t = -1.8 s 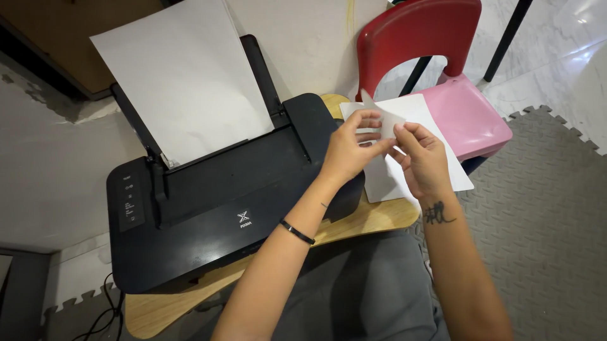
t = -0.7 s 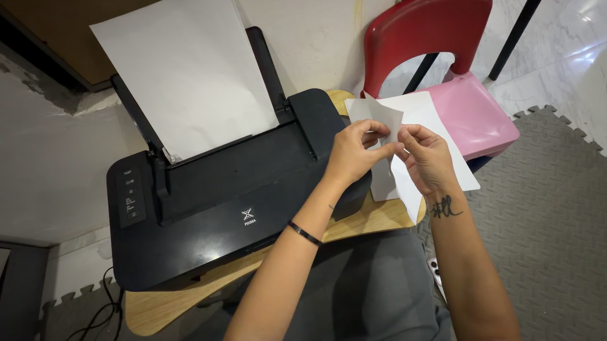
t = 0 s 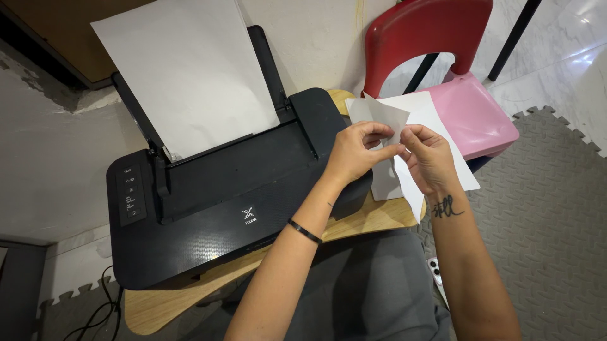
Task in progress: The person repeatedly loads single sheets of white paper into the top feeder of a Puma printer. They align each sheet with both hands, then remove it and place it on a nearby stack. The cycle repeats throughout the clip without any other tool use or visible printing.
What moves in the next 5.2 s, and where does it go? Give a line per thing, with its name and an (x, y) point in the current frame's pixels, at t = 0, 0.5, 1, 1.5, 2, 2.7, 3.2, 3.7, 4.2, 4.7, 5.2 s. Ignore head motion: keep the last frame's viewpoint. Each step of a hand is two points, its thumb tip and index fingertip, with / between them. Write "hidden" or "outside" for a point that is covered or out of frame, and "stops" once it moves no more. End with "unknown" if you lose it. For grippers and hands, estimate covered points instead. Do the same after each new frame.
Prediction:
white paper sheet: (396, 147) (398, 148) (406, 128) (298, 80) (243, 111) (175, 58) (176, 62) (171, 70) (169, 72) (177, 81) (180, 73)
white paper sheet: hidden hidden (391, 166) (388, 151) stops
left hand: (400, 149)/(390, 132) (395, 147)/(392, 130) (369, 148)/(366, 110) (227, 94)/(244, 98) (186, 136)/(180, 124) (139, 127)/(137, 116) (158, 147)/(128, 104) (141, 144)/(132, 132) (146, 146)/(124, 145) (133, 132)/(118, 116) (138, 130)/(131, 121)
right hand: (409, 130)/(402, 132) (412, 129)/(405, 131) (439, 91)/(444, 94) (237, 152)/(232, 140) (303, 132)/(322, 107) (238, 79)/(235, 79) (244, 85)/(243, 83) (242, 97)/(240, 93) (246, 103)/(251, 94) (246, 97)/(250, 83) (251, 105)/(258, 106)

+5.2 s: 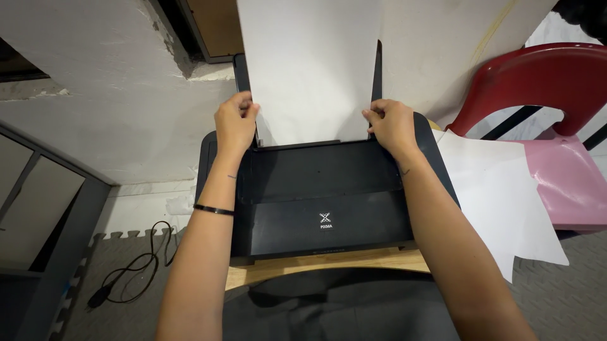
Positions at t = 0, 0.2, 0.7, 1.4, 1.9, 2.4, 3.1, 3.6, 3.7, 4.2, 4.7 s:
white paper sheet: (486, 192) (486, 192) (486, 192) (522, 168) (379, 134) (313, 58) (304, 50) (310, 51) (312, 51) (307, 61) (308, 64)
left hand: (257, 105)/(252, 95) (259, 114)/(254, 100) (425, 151)/(429, 136) (488, 155)/(479, 143) (349, 136)/(328, 107) (265, 101)/(244, 81) (257, 109)/(259, 79) (263, 119)/(251, 69) (266, 120)/(252, 69) (259, 125)/(260, 109) (261, 130)/(262, 117)
right hand: (365, 111)/(369, 114) (362, 110)/(371, 108) (476, 157)/(480, 148) (531, 209)/(536, 200) (378, 201)/(350, 179) (367, 118)/(385, 98) (366, 96)/(363, 91) (366, 101)/(364, 93) (364, 102)/(363, 93) (361, 111)/(362, 104) (362, 115)/(361, 111)

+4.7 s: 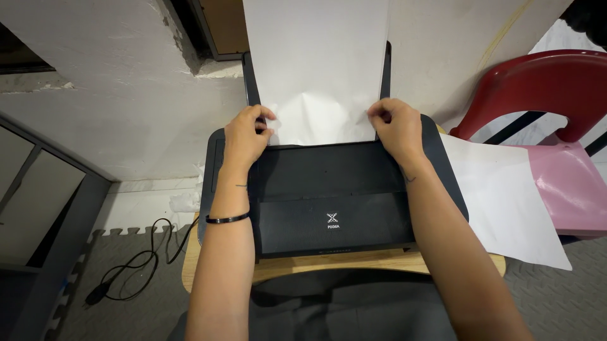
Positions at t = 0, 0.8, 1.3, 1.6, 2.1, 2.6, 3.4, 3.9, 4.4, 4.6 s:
white paper sheet: (501, 198) (501, 198) (501, 198) (501, 198) (501, 198) (501, 198) (501, 198) (512, 200) (513, 193) (514, 191)
left hand: (269, 130)/(271, 116) (267, 109)/(257, 93) (264, 113)/(262, 114) (267, 123)/(264, 123) (268, 117)/(260, 107) (459, 179)/(465, 169) (498, 204)/(503, 201) (503, 212)/(504, 208) (520, 226)/(498, 215) (519, 225)/(502, 214)
right hand: (371, 117)/(371, 113) (376, 101)/(380, 87) (375, 96)/(375, 96) (373, 105)/(378, 97) (393, 102)/(399, 93) (483, 229)/(486, 216) (452, 238)/(471, 232) (517, 214)/(510, 216) (525, 212)/(511, 208) (522, 215)/(510, 211)

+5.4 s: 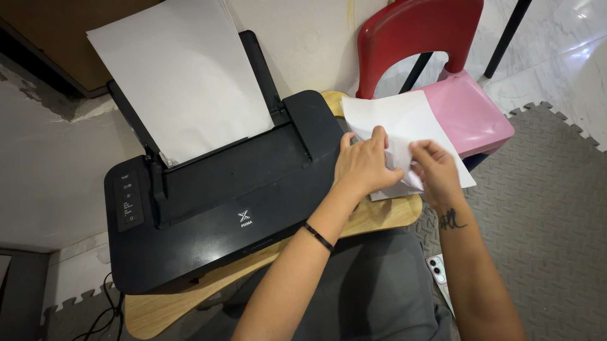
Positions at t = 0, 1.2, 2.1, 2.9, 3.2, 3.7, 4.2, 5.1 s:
white paper sheet: (401, 140) (184, 92) (175, 72) (177, 75) (182, 81) (188, 83) (188, 72) (187, 75)
left hand: (399, 166)/(383, 148) (136, 128)/(111, 133) (146, 148)/(137, 133) (143, 152)/(125, 127) (134, 139)/(124, 128) (131, 131)/(121, 117) (130, 129)/(117, 112) (150, 145)/(133, 137)
right hand: (415, 145)/(414, 146) (242, 107)/(251, 87) (237, 117)/(242, 92) (236, 120)/(240, 102) (244, 111)/(252, 98) (249, 100)/(248, 91) (247, 101)/(252, 95) (247, 107)/(254, 92)

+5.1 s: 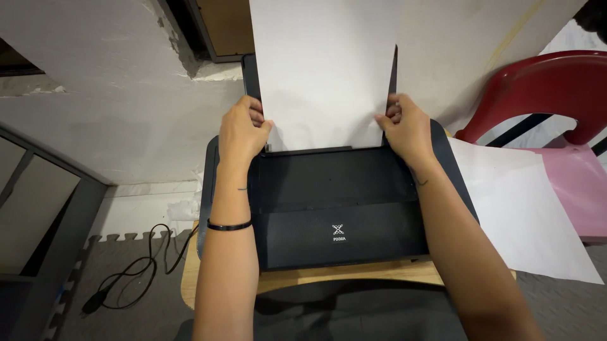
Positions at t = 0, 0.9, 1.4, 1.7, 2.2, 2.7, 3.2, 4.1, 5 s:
white paper sheet: (515, 208) (515, 208) (515, 208) (519, 209) (472, 130) (334, 48) (319, 54) (318, 74) (323, 68)
left hand: (274, 122)/(261, 110) (299, 120)/(277, 82) (512, 228)/(521, 209) (512, 230)/(518, 216) (455, 145)/(446, 124) (280, 93)/(275, 94) (263, 117)/(269, 97) (264, 113)/(249, 95) (263, 101)/(255, 79)
right hand: (376, 116)/(387, 103) (399, 112)/(405, 106) (491, 268)/(505, 229) (507, 251)/(505, 241) (452, 192)/(459, 171) (388, 106)/(407, 89) (373, 97)/(382, 90) (377, 115)/(389, 101) (373, 94)/(378, 89)

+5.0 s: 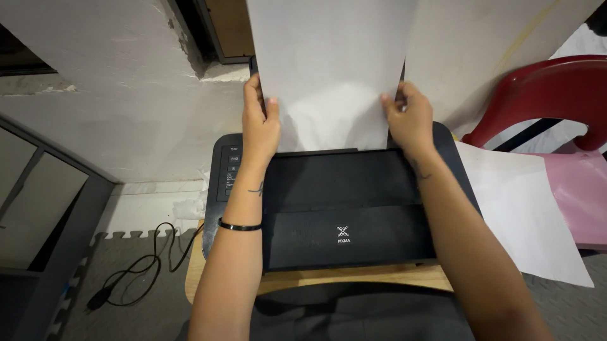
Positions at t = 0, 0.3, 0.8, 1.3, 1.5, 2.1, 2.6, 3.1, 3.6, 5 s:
white paper sheet: (332, 66) (331, 67) (330, 81) (330, 76) (329, 72) (328, 78) (336, 76) stops
white paper sheet: (520, 212) (520, 212) (520, 212) (520, 212) (520, 212) (520, 212) (520, 212) (520, 212) (520, 212) (514, 194)
left hand: (271, 100)/(263, 77) (276, 112)/(267, 84) (269, 35)/outside (263, 47)/(274, 19) (273, 75)/(248, 48) (276, 106)/(265, 86) (317, 119)/(314, 74) (501, 212)/(509, 215) (507, 209)/(511, 213) (549, 233)/(522, 206)
right hand: (383, 94)/(388, 88) (380, 105)/(387, 107) (393, 39)/(411, 3) (389, 25)/outside (378, 40)/(388, 31) (370, 80)/(375, 69) (444, 114)/(447, 105) (480, 270)/(486, 240) (483, 262)/(486, 251) (548, 209)/(537, 206)

